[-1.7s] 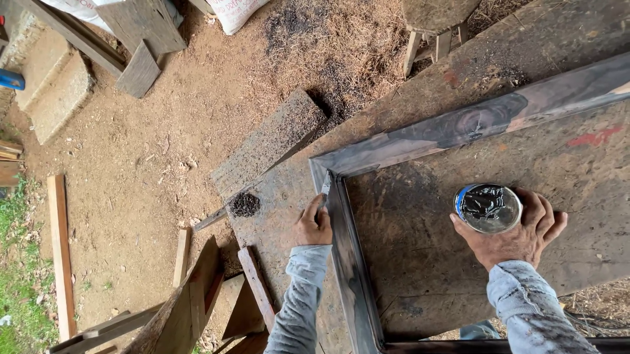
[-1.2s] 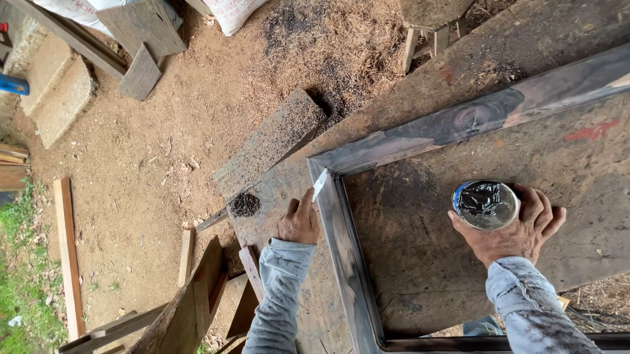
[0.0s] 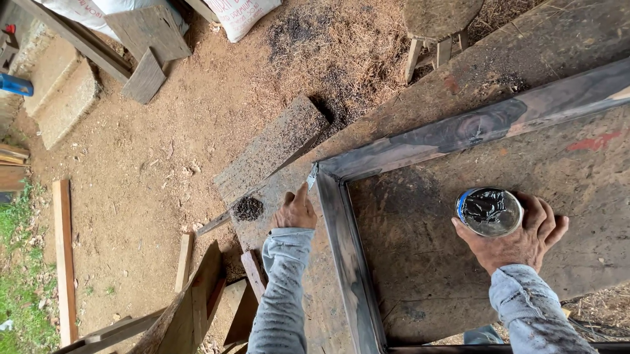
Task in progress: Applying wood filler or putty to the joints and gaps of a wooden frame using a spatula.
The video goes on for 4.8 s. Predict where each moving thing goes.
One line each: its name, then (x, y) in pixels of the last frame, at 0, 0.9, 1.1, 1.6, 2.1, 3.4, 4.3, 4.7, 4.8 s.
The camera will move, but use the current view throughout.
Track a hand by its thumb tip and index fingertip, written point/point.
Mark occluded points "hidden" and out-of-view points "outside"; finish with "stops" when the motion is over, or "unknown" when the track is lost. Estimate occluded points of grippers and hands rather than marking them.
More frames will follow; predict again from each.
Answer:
metal spatula blade: (308, 184) (325, 202) (313, 193) (322, 189) (342, 207) (342, 206) (355, 208) stops
left hand: (305, 200)/(304, 183) (316, 223)/(324, 197) (308, 210)/(312, 190) (312, 216)/(317, 190) (343, 215)/(345, 223) (347, 208)/(343, 214) (357, 209)/(366, 215) (356, 202)/(363, 212) (355, 201)/(362, 211)

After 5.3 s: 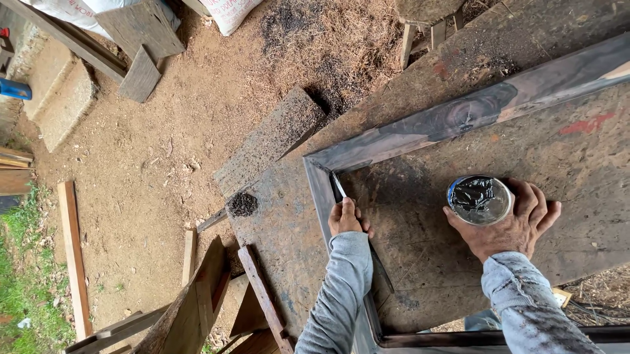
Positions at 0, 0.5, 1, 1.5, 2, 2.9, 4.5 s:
metal spatula blade: (345, 200) (351, 208) (346, 202) (346, 202) (342, 199) (421, 208) (391, 325)
blue epoxy can: (479, 200) (482, 200) (481, 200) (481, 201) (471, 198) (480, 184) (424, 211)
left hand: (345, 196)/(353, 205) (354, 206)/(356, 209) (347, 201)/(349, 205) (348, 201)/(348, 205) (345, 202)/(348, 205) (428, 209)/(427, 199) (400, 323)/(402, 320)
right hand: (447, 214)/(494, 186) (448, 213)/(498, 185) (447, 214)/(494, 186) (448, 214)/(496, 185) (442, 213)/(506, 179) (461, 206)/(504, 163) (453, 257)/(499, 207)

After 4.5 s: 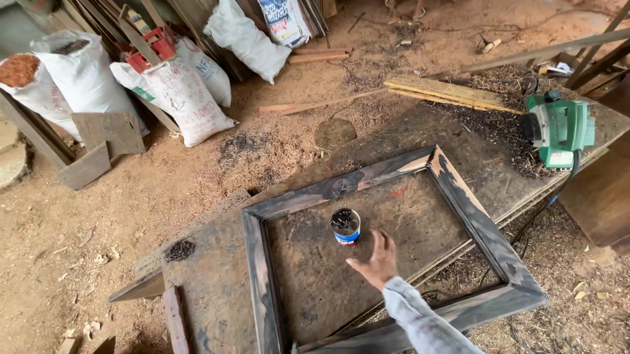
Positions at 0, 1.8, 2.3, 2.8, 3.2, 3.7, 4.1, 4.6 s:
metal spatula blade: (294, 348) hidden outside outside outside outside outside outside

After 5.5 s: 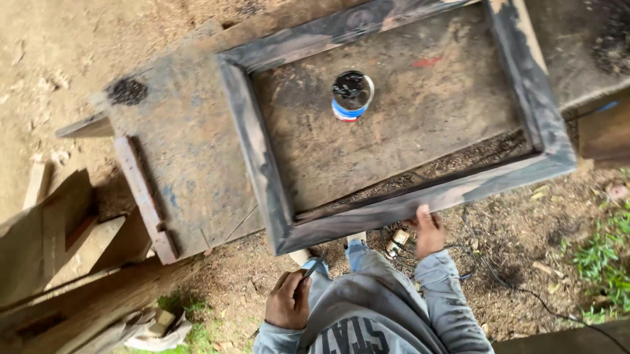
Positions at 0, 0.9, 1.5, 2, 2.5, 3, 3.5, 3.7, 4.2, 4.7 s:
metal spatula blade: (306, 275) (246, 299) (241, 290) (256, 281) (267, 273) (254, 269) (269, 253) (269, 242) (270, 185) (246, 224)
blue epoxy can: (351, 95) (351, 95) (351, 95) (351, 95) (343, 111) (359, 88) (349, 88) (352, 87) (305, 146) (300, 152)
dark wooden frame: (392, 116) (385, 119) (392, 102) stops
left hand: (305, 279)/(303, 275) (246, 304)/(248, 296) (240, 296)/(239, 289) (259, 291)/(255, 285) (269, 275)/(267, 274) (255, 276)/(255, 276) (270, 260)/(268, 257) (267, 256)/(263, 247) (278, 203)/(269, 175) (286, 198)/(282, 171)
right hand: (422, 208)/(418, 206) (397, 212)/(387, 214) (433, 202)/(464, 201) (381, 107)/(438, 70) (354, 121)/(373, 91) (366, 99)/(385, 74) (359, 95)/(374, 72) (359, 101)/(375, 78) (317, 161)/(325, 122) (310, 162)/(319, 124)

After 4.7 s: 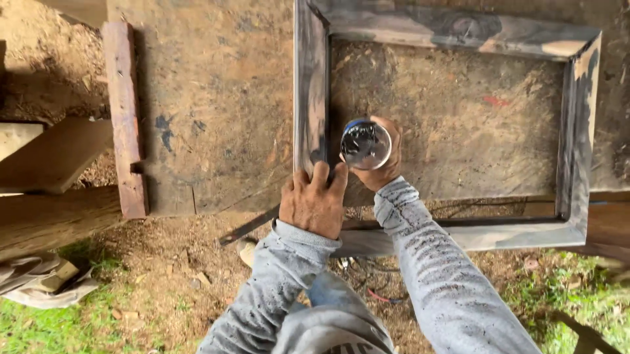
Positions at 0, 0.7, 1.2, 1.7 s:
metal spatula blade: (276, 212) (278, 257) (284, 255) (291, 249)
blue epoxy can: (365, 145) (431, 111) (438, 107) (438, 105)
left hand: (332, 193)/(339, 160) (271, 271)/(271, 248) (277, 265)/(279, 244) (286, 275)/(284, 243)
right hand: (342, 154)/(376, 118) (376, 134)/(408, 106) stops

